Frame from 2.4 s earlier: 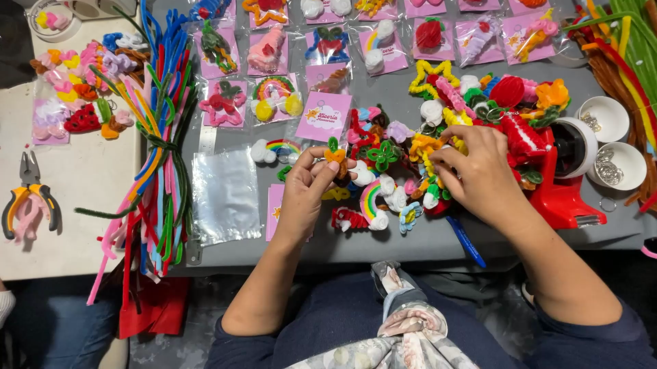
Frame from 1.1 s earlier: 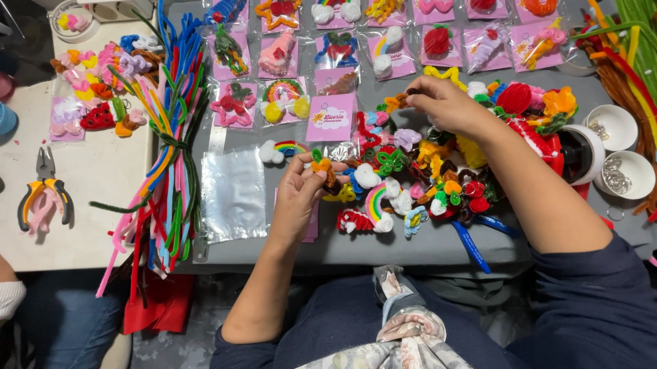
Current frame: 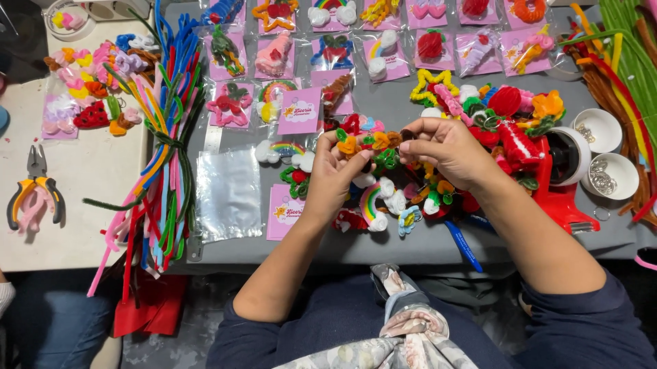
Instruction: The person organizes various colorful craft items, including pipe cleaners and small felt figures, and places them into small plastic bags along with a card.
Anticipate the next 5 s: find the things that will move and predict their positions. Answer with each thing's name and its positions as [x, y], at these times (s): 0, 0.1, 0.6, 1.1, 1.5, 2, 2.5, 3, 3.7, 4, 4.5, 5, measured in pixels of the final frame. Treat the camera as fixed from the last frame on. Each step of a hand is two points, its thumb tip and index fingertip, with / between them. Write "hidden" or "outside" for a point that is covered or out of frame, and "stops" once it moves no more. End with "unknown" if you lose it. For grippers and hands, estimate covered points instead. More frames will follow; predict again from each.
orange and brown pipe-cleaner charm: [348, 146] [349, 145] [343, 143] [365, 155] [369, 158] [363, 159] [363, 165] [357, 159] [359, 163] [356, 164] [358, 169] [350, 173]
orange and brown pipe-cleaner charm: [387, 140] [386, 146] [377, 151] [396, 165] [399, 168] [401, 168] [403, 169] [389, 171] [393, 172] [400, 179] [406, 175] [405, 184]
left hand: [366, 153]/[348, 138] [369, 151]/[350, 135] [365, 149]/[348, 135] [391, 163]/[371, 143] [395, 166]/[375, 146] [355, 148]/[364, 144] [382, 173]/[373, 154] [382, 164]/[367, 150] [385, 169]/[369, 157] [375, 162]/[369, 155] [375, 167]/[378, 155] [341, 149]/[376, 156]
right hand: [404, 149]/[400, 138] [400, 157]/[397, 144] [446, 184]/[445, 185] [406, 174]/[406, 163] [455, 145]/[441, 167] [423, 171]/[434, 165] [410, 183]/[421, 173] [451, 150]/[454, 157] [409, 189]/[409, 176] [420, 187]/[416, 184] [423, 182]/[424, 181] [528, 235]/[523, 224]

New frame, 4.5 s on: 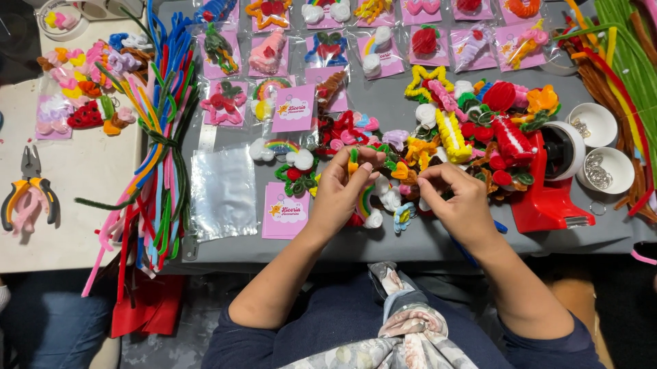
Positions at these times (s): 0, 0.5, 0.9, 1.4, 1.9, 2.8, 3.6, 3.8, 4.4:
orange and brown pipe-cleaner charm: [353, 167] [345, 171] [355, 172] [371, 182] [368, 182] [353, 170] [345, 172] [343, 172] [344, 164]
left hand: [370, 164]/[373, 153] [335, 147]/[371, 154] [341, 145]/[383, 152] [363, 164]/[395, 157] [360, 159]/[379, 165] [352, 157]/[358, 148] [344, 166]/[350, 148] [342, 166]/[346, 149] [320, 147]/[346, 137]
right hand: [419, 179]/[420, 178] [525, 231]/[520, 220] [520, 302]/[536, 334] [406, 204]/[405, 196] [388, 189]/[386, 188] [510, 206]/[514, 200] [511, 217]/[503, 204] [512, 235]/[525, 230] [528, 317]/[531, 317]

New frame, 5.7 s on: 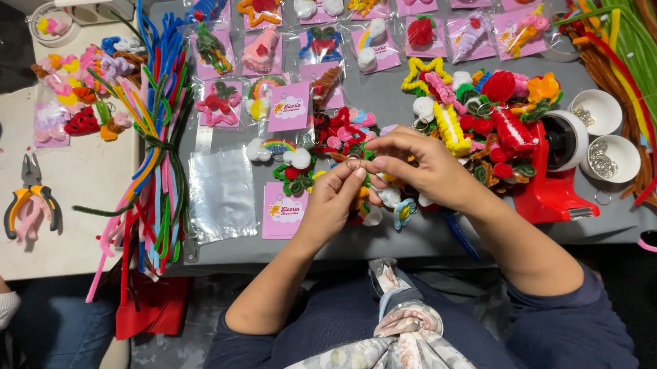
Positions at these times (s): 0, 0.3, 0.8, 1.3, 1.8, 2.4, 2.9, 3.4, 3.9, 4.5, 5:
orange and brown pipe-cleaner charm: [362, 190] [366, 180] [369, 115] [372, 116] [402, 104] [443, 91] [432, 121] [423, 142] [417, 150] [404, 157] [390, 158]
clear plastic bag with pink card: [288, 109] [288, 109] [288, 109] [298, 106] [285, 121] [342, 178] [351, 191] [351, 192] [355, 195] [358, 195] [359, 198]
left hand: [362, 171]/[379, 167] [365, 163]/[376, 151] [269, 102]/[252, 100] [274, 103]/[272, 106] [246, 110]/[247, 112] [341, 159]/[336, 150] [355, 180]/[348, 163] [353, 174]/[349, 158] [361, 174]/[358, 159] [364, 177]/[363, 165] [363, 168]/[369, 157]
right hand: [376, 160]/[366, 145] [367, 149]/[360, 145] [406, 82]/[404, 84] [407, 83]/[405, 85] [447, 71]/[440, 78] [508, 49]/[497, 65] [479, 72]/[470, 85] [467, 93]/[459, 110] [448, 101]/[439, 117] [425, 108]/[418, 123] [399, 138]/[388, 139]

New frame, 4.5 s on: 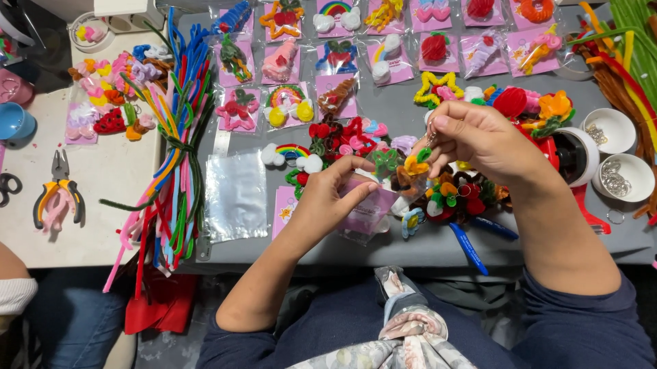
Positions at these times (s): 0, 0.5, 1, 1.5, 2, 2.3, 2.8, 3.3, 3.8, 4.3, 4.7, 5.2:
orange and brown pipe-cleaner charm: [415, 168] [400, 169] [396, 188] [401, 185] [404, 181] [393, 183] [368, 170] [364, 169] [367, 168] [378, 150] [385, 151] [376, 149]
orange and brown pipe-cleaner charm: [405, 187] [405, 187] [405, 187] [405, 187] [405, 187] [405, 187] [405, 187] [405, 187] [407, 181] [377, 174] [372, 178] [364, 176]
clear plastic bag with pink card: [369, 203] [369, 206] [366, 207] [371, 205] [375, 192] [373, 185] [353, 173] [349, 173] [352, 173] [359, 156] [363, 152] [355, 150]
left hand: [375, 186]/[374, 175] [373, 178]/[380, 167] [371, 175]/[380, 169] [364, 160]/[375, 156] [357, 187]/[367, 174] [359, 182]/[367, 171] [332, 170]/[340, 161] [328, 171]/[337, 156] [332, 173]/[338, 154] [360, 177]/[364, 164] [369, 176]/[370, 171] [359, 174]/[361, 170]
right hand: [436, 122]/[429, 136] [410, 150]/[399, 151] [399, 171]/[395, 178] [405, 173]/[404, 174] [412, 167]/[407, 167] [420, 151]/[414, 146] [438, 167]/[436, 162] [423, 190]/[421, 186] [421, 190]/[419, 184] [395, 184]/[395, 175] [399, 177]/[396, 176] [402, 202]/[403, 201]

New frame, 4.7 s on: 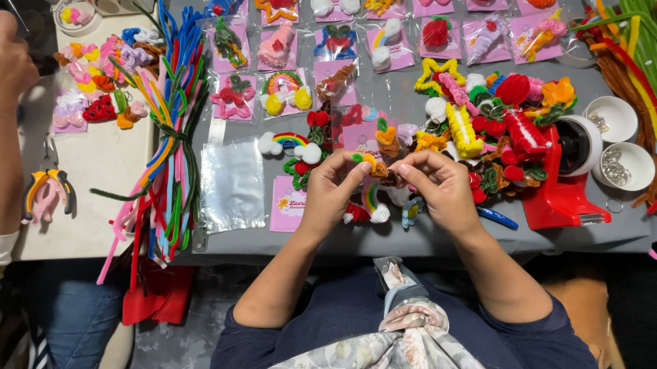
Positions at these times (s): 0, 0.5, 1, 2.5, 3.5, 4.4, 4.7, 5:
orange and brown pipe-cleaner charm: [387, 139] [378, 137] [391, 145] [387, 138] [386, 145] [395, 161] [398, 166] [394, 194]
orange and brown pipe-cleaner charm: [374, 167] [366, 165] [376, 172] [382, 173] [364, 166] [378, 180] [463, 117] [452, 108]
clear plastic bag with pink card: [364, 141] [356, 139] [369, 145] [366, 141] [364, 143] [380, 157] [379, 173] [377, 194]
left hand: [371, 165]/[372, 161] [361, 164]/[362, 160] [372, 175]/[372, 167] [367, 179]/[370, 156] [373, 174]/[365, 172] [387, 192]/[377, 182] [367, 178]/[375, 172] [360, 190]/[353, 144]
right hand: [401, 166]/[398, 166] [404, 192]/[405, 191] [390, 177]/[392, 176] [391, 187]/[374, 184] [388, 175]/[387, 178] [385, 181]/[371, 167] [478, 113]/[484, 103] [470, 99]/[477, 92]

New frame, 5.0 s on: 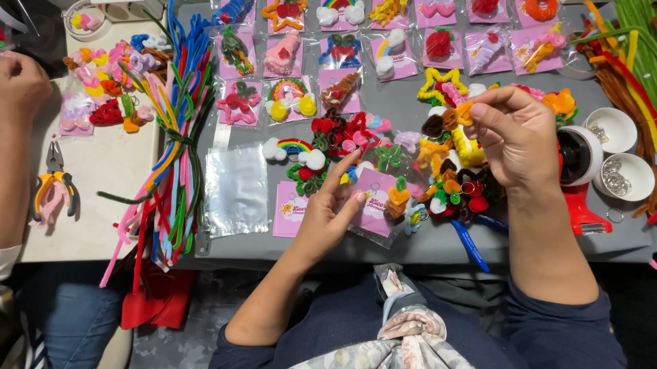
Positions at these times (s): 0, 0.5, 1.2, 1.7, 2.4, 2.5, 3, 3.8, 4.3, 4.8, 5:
orange and brown pipe-cleaner charm: [397, 200] [398, 212] [402, 202] [407, 197] [398, 203] [400, 205] [405, 215] [402, 201] [406, 189] stops
orange and brown pipe-cleaner charm: [455, 117] [413, 167] [395, 181] [391, 182] [381, 194] [382, 196] [389, 205] [383, 192] [385, 187] stops
clear plastic bag with pink card: [381, 200] [383, 208] [383, 203] [385, 200] [385, 203] [387, 204] [389, 209] [385, 199] [393, 184] stops
left hand: [364, 196]/[358, 150] [366, 204]/[369, 165] [364, 196]/[372, 172] [364, 190]/[374, 173] [364, 187]/[374, 176] [365, 188]/[376, 176] [367, 190]/[381, 180] [357, 185]/[369, 170] [366, 177]/[370, 161] [362, 159]/[376, 153] [362, 160]/[354, 155]
right hand: [473, 109]/[480, 102] [419, 157]/[417, 153] [412, 161]/[397, 156] [402, 179]/[402, 174] [413, 193]/[401, 192] [416, 175]/[402, 180] [406, 193]/[393, 190] [419, 148]/[410, 152] [413, 167]/[411, 160] [425, 160]/[425, 151] [432, 153]/[447, 150]

